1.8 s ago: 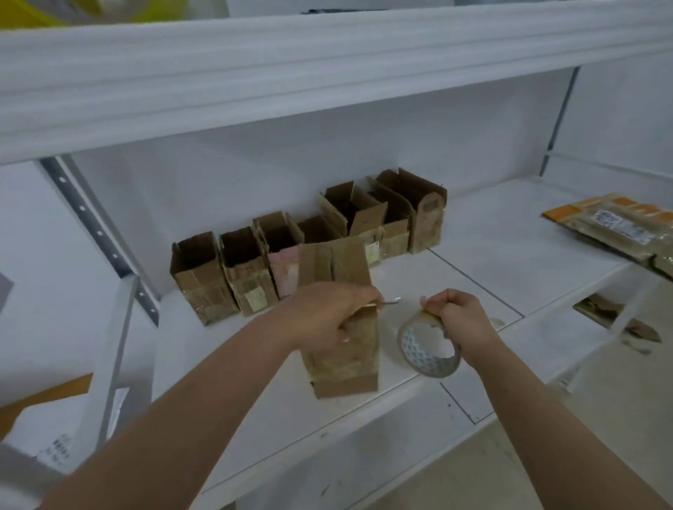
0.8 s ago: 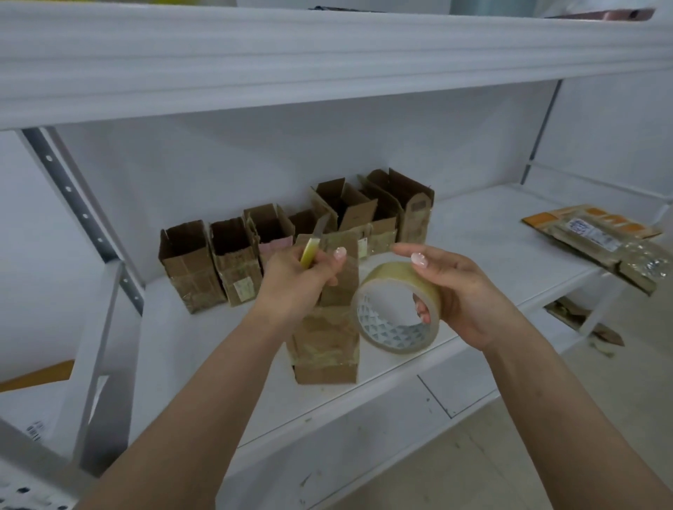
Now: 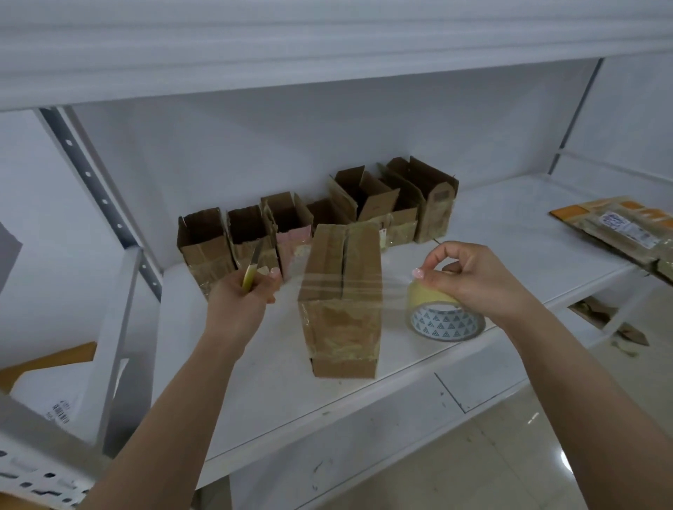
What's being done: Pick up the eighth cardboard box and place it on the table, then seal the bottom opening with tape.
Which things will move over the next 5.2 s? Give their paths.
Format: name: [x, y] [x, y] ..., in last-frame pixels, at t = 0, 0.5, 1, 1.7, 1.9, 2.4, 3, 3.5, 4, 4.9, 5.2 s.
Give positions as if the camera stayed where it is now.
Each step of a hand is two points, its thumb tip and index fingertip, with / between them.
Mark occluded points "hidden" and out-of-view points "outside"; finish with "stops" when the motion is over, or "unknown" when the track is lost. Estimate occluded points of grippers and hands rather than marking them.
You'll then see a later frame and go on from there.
roll of clear packing tape: [445, 310] [414, 338] [411, 336] [413, 359] [429, 358] [440, 357] [429, 402] [444, 373] [447, 357] [458, 352] [449, 345]
yellow utility knife: [251, 270] [286, 302] [295, 223] [382, 242] [397, 265] [406, 308] [387, 265] [367, 267] [348, 269] [408, 274] [357, 294]
left hand: [275, 269]/[272, 290] [299, 298]/[297, 327] [301, 224]/[315, 251] [378, 240]/[376, 271] [393, 261]/[383, 289] [402, 297]/[380, 304] [391, 292]/[371, 289] [397, 282]/[374, 264] [343, 301]/[356, 263] [406, 281]/[392, 277] [377, 313]/[375, 262]
right hand: [408, 271]/[422, 272] [386, 299]/[396, 300] [394, 285]/[395, 294] [391, 327]/[395, 323] [417, 318]/[413, 322] [420, 310]/[426, 320] [417, 354]/[424, 363] [436, 322]/[440, 333] [445, 304]/[449, 319] [457, 299]/[460, 315] [445, 293]/[449, 310]

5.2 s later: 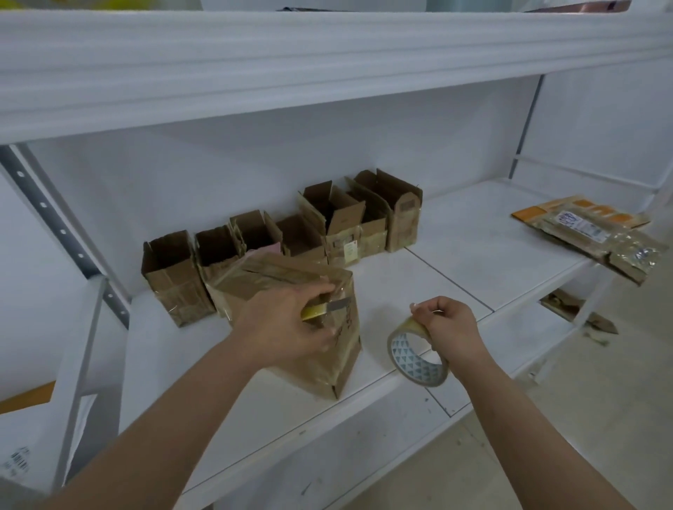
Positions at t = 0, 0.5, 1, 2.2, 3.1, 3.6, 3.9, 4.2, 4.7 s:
brown cardboard box with black handwriting: [294, 318] [310, 322] [307, 317] stops
roll of clear packing tape: [417, 352] [410, 353] [401, 350] [413, 319] [374, 350] [376, 353] [378, 351] [375, 356] [389, 368]
yellow utility knife: [322, 309] [290, 324] [264, 290] [189, 308] [238, 336] [199, 320] [338, 229] [349, 257] [360, 268]
left hand: [341, 326]/[338, 276] [297, 329]/[312, 287] [292, 269]/[306, 286] [219, 293]/[218, 323] [260, 328]/[264, 356] [236, 304]/[229, 333] [339, 236]/[338, 271] [347, 261]/[344, 294] [357, 271]/[350, 301]
right hand: [410, 301]/[415, 317] [399, 302]/[403, 317] [380, 302]/[384, 313] [366, 281]/[389, 286] [344, 308]/[360, 318] [348, 301]/[357, 318] [368, 315]/[359, 317] [368, 328]/[365, 319] [369, 330]/[370, 334]

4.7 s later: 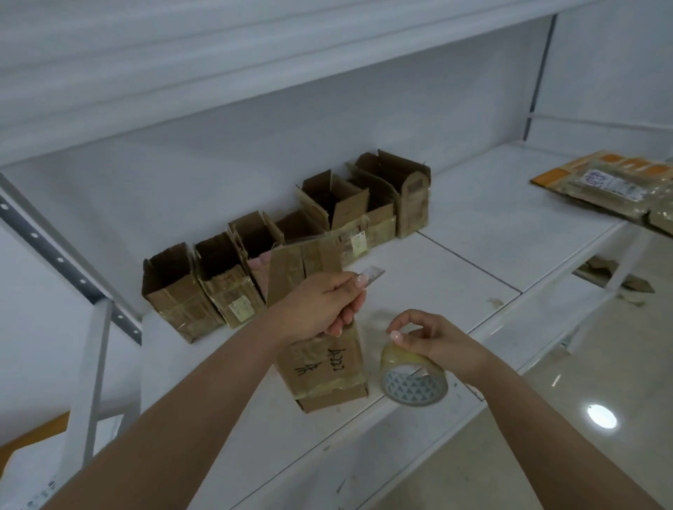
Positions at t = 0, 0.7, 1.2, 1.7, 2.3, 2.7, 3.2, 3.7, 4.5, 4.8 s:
brown cardboard box with black handwriting: [319, 334] [319, 334] [319, 334] [319, 334] [319, 334] [319, 334] [319, 334] [313, 320] [303, 350] [300, 349]
roll of clear packing tape: [413, 374] [445, 370] [447, 399] [451, 333] [424, 299] [417, 313] [379, 319] [301, 332] stops
yellow utility knife: [368, 277] [394, 323] [380, 283] [391, 262] [276, 234] [216, 368] [190, 411] stops
left hand: [366, 275]/[361, 309] [379, 314]/[356, 330] [366, 310]/[367, 299] [436, 279]/[410, 289] [313, 231]/[327, 248] [216, 380]/[214, 384] [238, 324]/[254, 310] [288, 340]/[271, 309] [225, 286]/[243, 257] [236, 280]/[257, 259]
right hand: [387, 335]/[388, 337] [402, 318]/[410, 329] [417, 347]/[426, 356] [427, 280]/[436, 292] [429, 262]/[430, 250] [415, 329]/[409, 316] [374, 287]/[360, 291] [323, 335]/[341, 302] [320, 287]/[315, 297] [304, 272]/[308, 317]

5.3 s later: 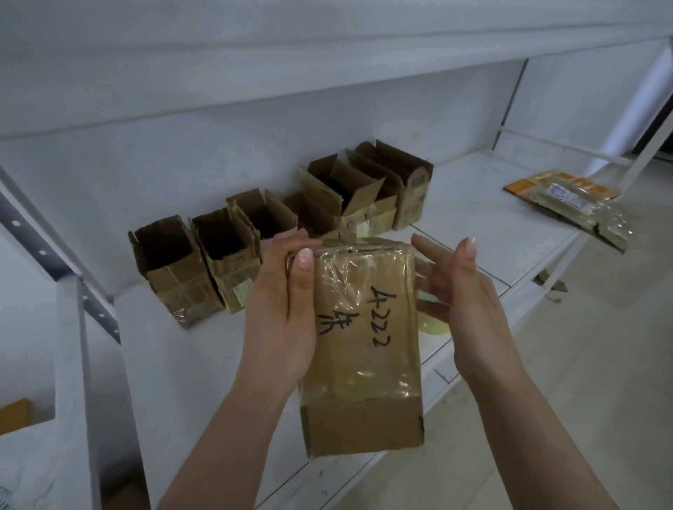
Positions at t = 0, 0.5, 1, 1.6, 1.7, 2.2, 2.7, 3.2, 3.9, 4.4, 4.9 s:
brown cardboard box with black handwriting: [361, 342] [367, 340] [350, 329] [330, 352] [330, 361] [361, 314] [351, 319] [346, 320] [350, 319] [355, 338] [359, 351]
left hand: [300, 253]/[320, 243] [325, 269]/[336, 254] [338, 322]/[319, 290] [292, 303]/[310, 292] [292, 294]/[318, 290] [269, 255]/[273, 231] [300, 288]/[318, 263] [348, 340]/[322, 291] [339, 345]/[306, 293] [289, 292]/[318, 271] [310, 284]/[329, 272]
right hand: [474, 243]/[406, 235] [418, 265]/[400, 241] [410, 292]/[384, 276] [386, 347]/[362, 244] [392, 375]/[353, 252] [364, 325]/[383, 226] [362, 276]/[360, 284] [364, 335]/[365, 282] [364, 339]/[384, 290] [376, 300]/[377, 303] [376, 289]/[372, 302]

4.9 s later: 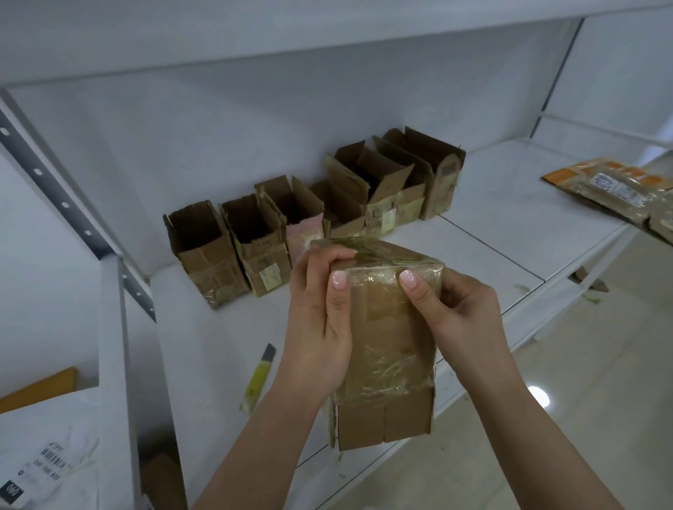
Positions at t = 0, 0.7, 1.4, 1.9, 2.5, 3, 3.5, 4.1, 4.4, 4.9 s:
brown cardboard box with black handwriting: [383, 336] [369, 335] [380, 345] [379, 331] [381, 309] [348, 268] [411, 289] [547, 229] [588, 202] [576, 202]
left hand: [337, 264]/[355, 255] [315, 254]/[335, 241] [331, 270]/[349, 254] [345, 267]/[351, 253] [369, 226]/[343, 224] [309, 174]/[300, 194] [346, 212]/[356, 240] [490, 210]/[490, 236] [555, 179]/[557, 192] [538, 184]/[540, 195]
right hand: [404, 273]/[399, 287] [467, 257]/[416, 240] [437, 268]/[418, 243] [433, 264]/[418, 243] [439, 245]/[437, 214] [403, 334]/[400, 278] [458, 268]/[466, 295] [632, 194]/[615, 207] outside [635, 208]/[639, 216]

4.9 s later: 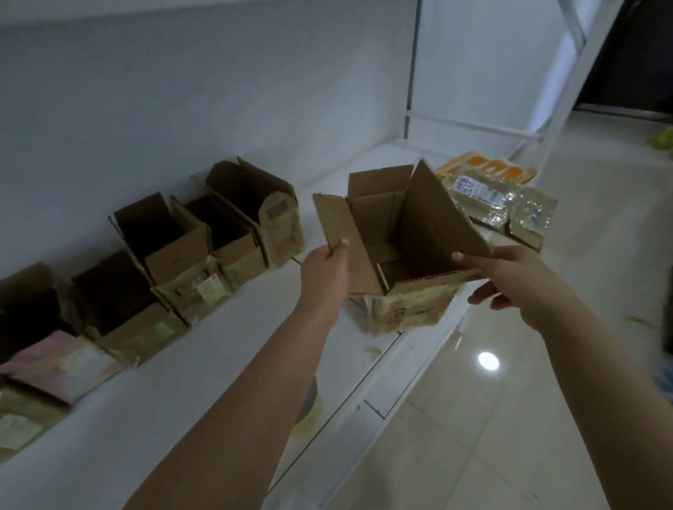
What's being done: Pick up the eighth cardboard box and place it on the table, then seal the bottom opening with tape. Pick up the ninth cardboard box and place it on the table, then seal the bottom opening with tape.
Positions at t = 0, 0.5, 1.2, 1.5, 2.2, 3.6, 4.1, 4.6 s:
brown cardboard box with black handwriting: [402, 244] [368, 219] [303, 187] [306, 198] stops
flattened brown cardboard box with white label: [498, 202] [498, 202] [498, 202] [498, 202] [498, 202] [499, 205] [494, 213] [508, 178]
left hand: [344, 236]/[349, 250] [277, 206]/[260, 196] [257, 211]/[258, 207] [265, 211]/[256, 199] [388, 239]/[389, 225] [488, 197]/[482, 190] [466, 194]/[447, 179] [477, 156]/[449, 143]
right hand: [452, 254]/[460, 260] [412, 207]/[409, 212] [334, 187]/[334, 184] [338, 186]/[344, 161] [438, 253]/[445, 219] [548, 212]/[547, 199] [542, 205]/[551, 206] [567, 159]/[574, 158]

